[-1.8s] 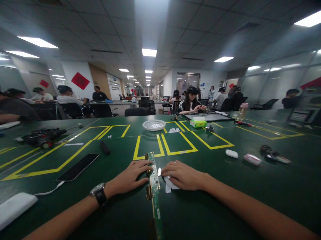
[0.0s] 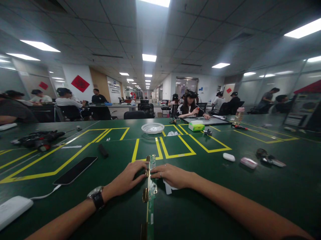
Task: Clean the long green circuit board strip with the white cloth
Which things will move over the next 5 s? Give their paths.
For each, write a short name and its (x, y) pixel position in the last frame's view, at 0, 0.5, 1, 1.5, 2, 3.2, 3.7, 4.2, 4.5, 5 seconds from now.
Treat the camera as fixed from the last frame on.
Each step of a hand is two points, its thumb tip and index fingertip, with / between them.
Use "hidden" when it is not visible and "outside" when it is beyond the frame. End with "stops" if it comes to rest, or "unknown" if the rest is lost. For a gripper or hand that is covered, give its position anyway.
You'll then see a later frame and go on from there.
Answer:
long green circuit board strip: (151, 197) (171, 158) (173, 157) (172, 157) (148, 196) (147, 198) (146, 198) (146, 197) (146, 197) (172, 157)
white cloth-like ribbon with blue tip: (170, 188) (197, 168) (197, 167) (197, 167) (197, 167) (162, 186) (162, 186) (164, 186) (171, 189) (196, 167)
left hand: (144, 175)/(148, 170) (143, 172)/(147, 166) (143, 174)/(148, 168) (143, 173)/(148, 168) (146, 181)/(152, 169) (147, 183)/(151, 168) (147, 183)/(151, 168) (147, 184)/(152, 170) (145, 174)/(150, 166) (140, 163)/(141, 169)
right hand: (162, 178)/(150, 179) (189, 154)/(183, 151) (185, 154)/(183, 149) (185, 153)/(182, 153) (161, 186)/(150, 178) (162, 183)/(154, 177) (162, 183)/(152, 179) (163, 180)/(152, 178) (160, 176)/(148, 177) (187, 155)/(182, 152)

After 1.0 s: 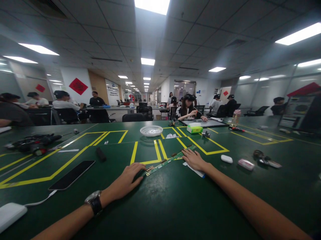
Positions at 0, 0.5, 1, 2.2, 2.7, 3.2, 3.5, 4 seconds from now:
long green circuit board strip: (171, 159) (170, 160) (147, 199) (146, 202) (145, 201) (144, 201) (144, 200) (170, 159)
white cloth-like ribbon with blue tip: (196, 171) (196, 171) (196, 171) (161, 189) (161, 189) (163, 189) (170, 192) (194, 169)
left hand: (141, 177)/(147, 171) (142, 177)/(147, 171) (145, 184)/(150, 172) (145, 187)/(149, 171) (145, 187)/(150, 171) (146, 187)/(151, 173) (143, 177)/(149, 169) (138, 166)/(140, 172)
right hand: (183, 156)/(181, 151) (183, 155)/(180, 156) (159, 189)/(148, 182) (160, 186)/(152, 180) (161, 186)/(151, 182) (162, 183)/(151, 181) (159, 179)/(147, 180) (186, 157)/(180, 154)

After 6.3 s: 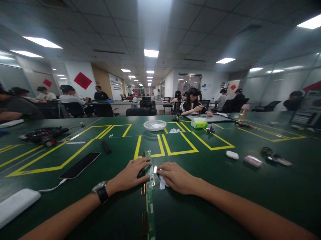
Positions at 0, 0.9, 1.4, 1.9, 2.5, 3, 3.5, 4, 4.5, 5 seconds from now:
long green circuit board strip: (150, 194) (147, 192) (148, 191) (171, 154) (171, 155) (160, 181) (152, 188) (150, 193) (150, 193) (150, 189)
white cloth-like ribbon with blue tip: (163, 181) (166, 181) (174, 189) (197, 165) (198, 163) (198, 163) (187, 160) (168, 178) (164, 181) (163, 182)
left hand: (150, 177)/(153, 165) (149, 179)/(153, 167) (148, 176)/(152, 157) (147, 169)/(149, 155) (147, 170)/(151, 157) (147, 170)/(152, 159) (149, 176)/(155, 166) (150, 176)/(152, 164) stops
right hand: (164, 178)/(155, 174) (166, 175)/(153, 174) (160, 178)/(147, 180) (188, 153)/(182, 149) (187, 151)/(182, 147) (173, 169)/(164, 163) (185, 156)/(180, 156) (167, 172)/(158, 168) (162, 175)/(155, 171) (161, 177)/(156, 172)

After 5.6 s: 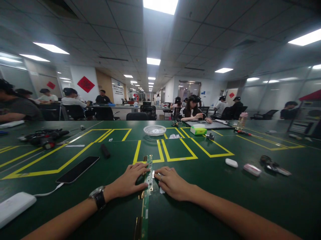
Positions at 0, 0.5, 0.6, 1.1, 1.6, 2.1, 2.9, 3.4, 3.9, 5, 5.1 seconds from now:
long green circuit board strip: (147, 197) (145, 197) (145, 197) (138, 199) (138, 201) (140, 201) (139, 199) (139, 199) (142, 194) (172, 152) (172, 151)
white cloth-like ribbon with blue tip: (162, 189) (164, 189) (163, 189) (164, 192) (167, 196) (167, 196) (167, 194) (169, 195) (173, 201) (197, 168) (197, 168)
right hand: (159, 184)/(152, 178) (161, 184)/(151, 178) (161, 184)/(150, 178) (164, 185)/(151, 184) (164, 185)/(152, 181) (163, 186)/(152, 180) (164, 184)/(150, 182) (165, 184)/(152, 184) (163, 183)/(153, 182) (192, 157)/(188, 152) (192, 157)/(188, 152)

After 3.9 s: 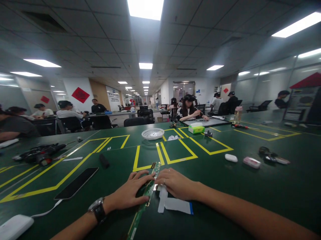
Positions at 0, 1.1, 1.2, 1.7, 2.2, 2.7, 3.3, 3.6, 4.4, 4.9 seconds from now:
long green circuit board strip: (144, 201) (171, 154) (171, 153) (169, 158) (149, 201) (150, 200) (150, 206) stops
white cloth-like ribbon with blue tip: (174, 204) (196, 168) (196, 168) (196, 168) (196, 168) (182, 170) (164, 194) stops
left hand: (149, 199)/(155, 177) (140, 171)/(144, 162) (140, 172)/(144, 163) (139, 169)/(144, 164) (150, 198)/(156, 179) (149, 192)/(152, 174) stops
right hand: (164, 187)/(153, 187) (192, 156)/(187, 152) (192, 156)/(188, 152) (183, 157)/(182, 159) (161, 201)/(150, 196) (180, 166)/(177, 165) (163, 190)/(154, 185) (163, 191)/(155, 186) (162, 192)/(152, 187) (163, 190)/(151, 187)

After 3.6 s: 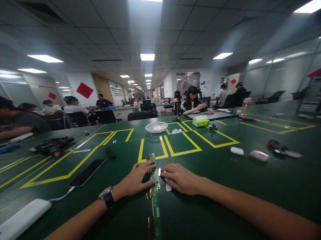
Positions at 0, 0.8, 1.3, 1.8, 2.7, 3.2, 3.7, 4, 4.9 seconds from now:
long green circuit board strip: (155, 195) (154, 196) (154, 195) (155, 193) (178, 153) (179, 152) (175, 157) (157, 187) (151, 197)
white cloth-like ribbon with blue tip: (169, 185) (171, 186) (170, 186) (175, 192) (206, 165) (206, 164) (206, 164) (206, 164) (174, 177)
left hand: (155, 182)/(157, 167) (155, 184)/(158, 168) (155, 184)/(158, 168) (155, 187)/(159, 164) (151, 172)/(154, 158) (151, 172)/(155, 160) (151, 171)/(155, 161) (153, 176)/(156, 162) (153, 180)/(156, 165)
right hand: (167, 182)/(159, 177) (167, 182)/(157, 178) (168, 181)/(156, 178) (166, 180)/(153, 179) (191, 150)/(189, 148) (190, 149)/(189, 146) (187, 151)/(185, 152) (170, 176)/(160, 171) (173, 172)/(165, 170)

